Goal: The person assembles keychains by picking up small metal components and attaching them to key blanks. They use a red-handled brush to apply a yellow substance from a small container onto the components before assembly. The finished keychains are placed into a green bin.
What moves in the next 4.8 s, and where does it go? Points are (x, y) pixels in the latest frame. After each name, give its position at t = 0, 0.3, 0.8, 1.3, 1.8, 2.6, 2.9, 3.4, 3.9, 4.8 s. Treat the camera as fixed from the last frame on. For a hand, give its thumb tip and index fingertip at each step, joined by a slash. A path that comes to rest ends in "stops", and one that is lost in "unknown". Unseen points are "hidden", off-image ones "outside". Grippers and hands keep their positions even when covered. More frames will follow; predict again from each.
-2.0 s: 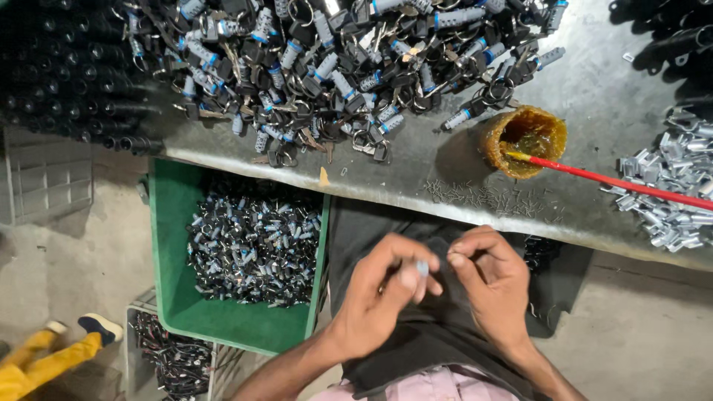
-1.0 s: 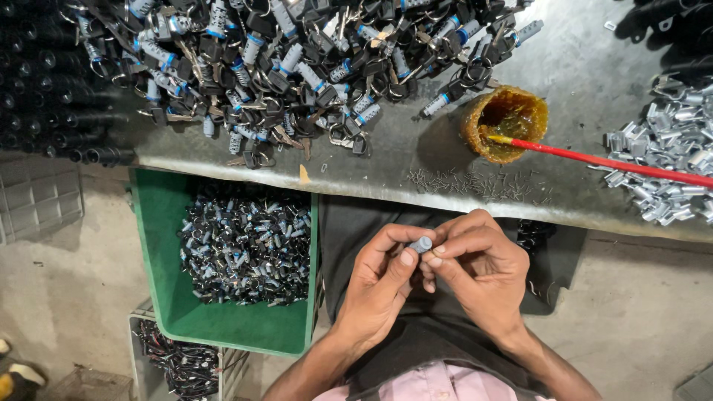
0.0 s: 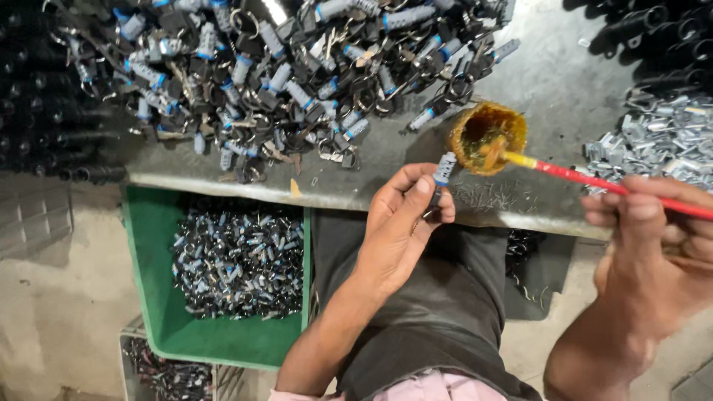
red-handled brush: (607, 186) (609, 200) (513, 227) (513, 227) (513, 227) (513, 227) (513, 227) (513, 227) (596, 190) (590, 184)
grey-blue lock cylinder with keys: (443, 170) (451, 187) hidden hidden hidden hidden hidden hidden hidden hidden
grey-blue lock cylinder with keys: (356, 129) (356, 129) (356, 129) (332, 165) (330, 214) (368, 198) (383, 229) (393, 242) (435, 198) hidden
left hand: (424, 184)/(437, 176) (427, 197)/(444, 186) (312, 221)/(304, 211) (340, 173)/(322, 163) (339, 221)/(352, 209) (375, 200)/(368, 188) (377, 235)/(385, 218) (382, 245)/(396, 230) (418, 211)/(423, 198) (321, 203)/(309, 193)
right hand: (638, 186)/(631, 185) (615, 194)/(608, 192) (413, 246)/(410, 216) (381, 221)/(383, 184) (396, 226)/(375, 208) (404, 225)/(410, 218) (399, 241)/(406, 233) (423, 257)/(451, 219) (579, 180)/(584, 178) (394, 236)/(389, 203)

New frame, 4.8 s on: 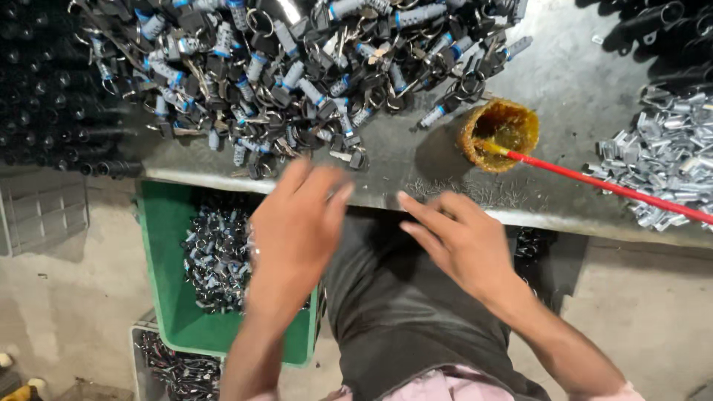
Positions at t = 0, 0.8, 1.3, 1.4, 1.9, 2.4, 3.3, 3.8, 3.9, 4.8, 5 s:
red-handled brush: (602, 185) (602, 185) (602, 185) (602, 185) (602, 185) (602, 185) (633, 164) (634, 192) (635, 194) (572, 217) (572, 217)
grey-blue lock cylinder with keys: (361, 116) (372, 122) (393, 220) (388, 223) (402, 187) (407, 224) (442, 189) (452, 169) (458, 179) hidden hidden
left hand: (340, 198)/(328, 188) (374, 126)/(362, 118) (419, 226)/(417, 225) (422, 229)/(421, 230) (411, 188)/(405, 184) (406, 233)/(417, 214) (429, 204)/(432, 193) (435, 178)/(450, 176) (436, 189)/(452, 185) (423, 114)/(414, 118) (441, 129)/(427, 117)
right hand: (410, 233)/(407, 199) (424, 228)/(427, 215) (442, 238)/(449, 228) (439, 240)/(446, 232) (428, 225)/(435, 217) (425, 243)/(434, 236) (596, 162)/(621, 143) (644, 190)/(640, 184) (633, 186)/(632, 181) (412, 222)/(408, 208) (432, 233)/(434, 221)

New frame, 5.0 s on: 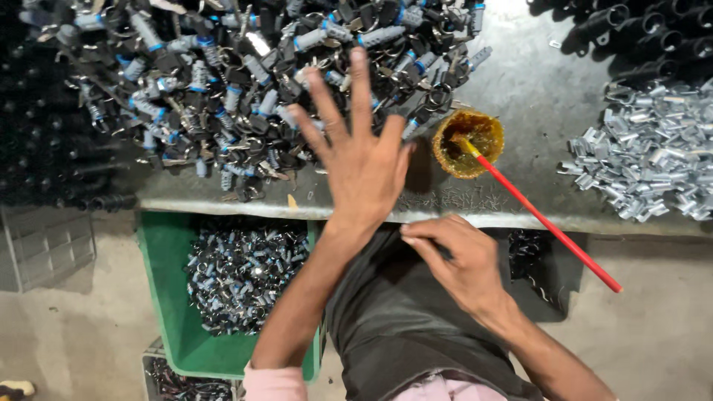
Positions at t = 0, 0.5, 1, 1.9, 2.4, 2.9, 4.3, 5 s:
red-handled brush: (540, 217) (540, 217) (540, 217) (592, 185) (567, 181) (564, 182) (564, 182) (588, 181)
grey-blue lock cylinder with keys: (409, 129) (392, 226) (410, 242) (433, 176) (412, 208) hidden hidden hidden
grey-blue lock cylinder with keys: (330, 150) (330, 150) (330, 150) (330, 150) (330, 150) (323, 159) (400, 240) (418, 221)
left hand: (410, 141)/(394, 130) (374, 227)/(399, 220) (401, 254)/(414, 233) (416, 190)/(426, 182) (398, 216)/(420, 203) (343, 168)/(321, 162) (401, 251)/(417, 236) (409, 236)/(413, 220)
right hand: (412, 242)/(413, 231) (429, 252)/(435, 245) (422, 254)/(431, 244) (584, 183)/(588, 180) (544, 194)/(541, 179) (374, 228)/(370, 195) (423, 251)/(430, 242) (565, 172)/(571, 172)

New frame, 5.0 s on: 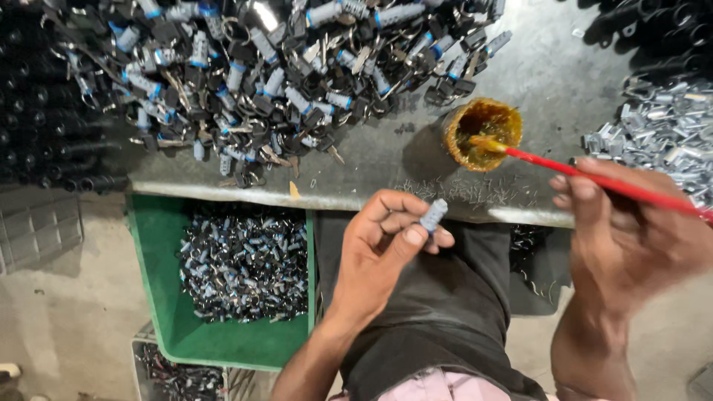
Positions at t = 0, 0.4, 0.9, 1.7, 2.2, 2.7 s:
red-handled brush: (602, 182) (613, 186) (592, 174) (574, 96) stops
grey-blue lock cylinder with keys: (433, 215) (444, 168) hidden hidden hidden hidden
left hand: (417, 230)/(420, 214) (424, 181)/(435, 175) (365, 286)/(368, 272) (324, 184)/(322, 165) (390, 225)/(394, 218) (389, 204)/(386, 207)
right hand: (581, 171)/(587, 171) (641, 187)/(643, 184) (590, 174)/(596, 169) (390, 223)/(386, 192) (409, 229)/(412, 217) (404, 221)/(406, 211)

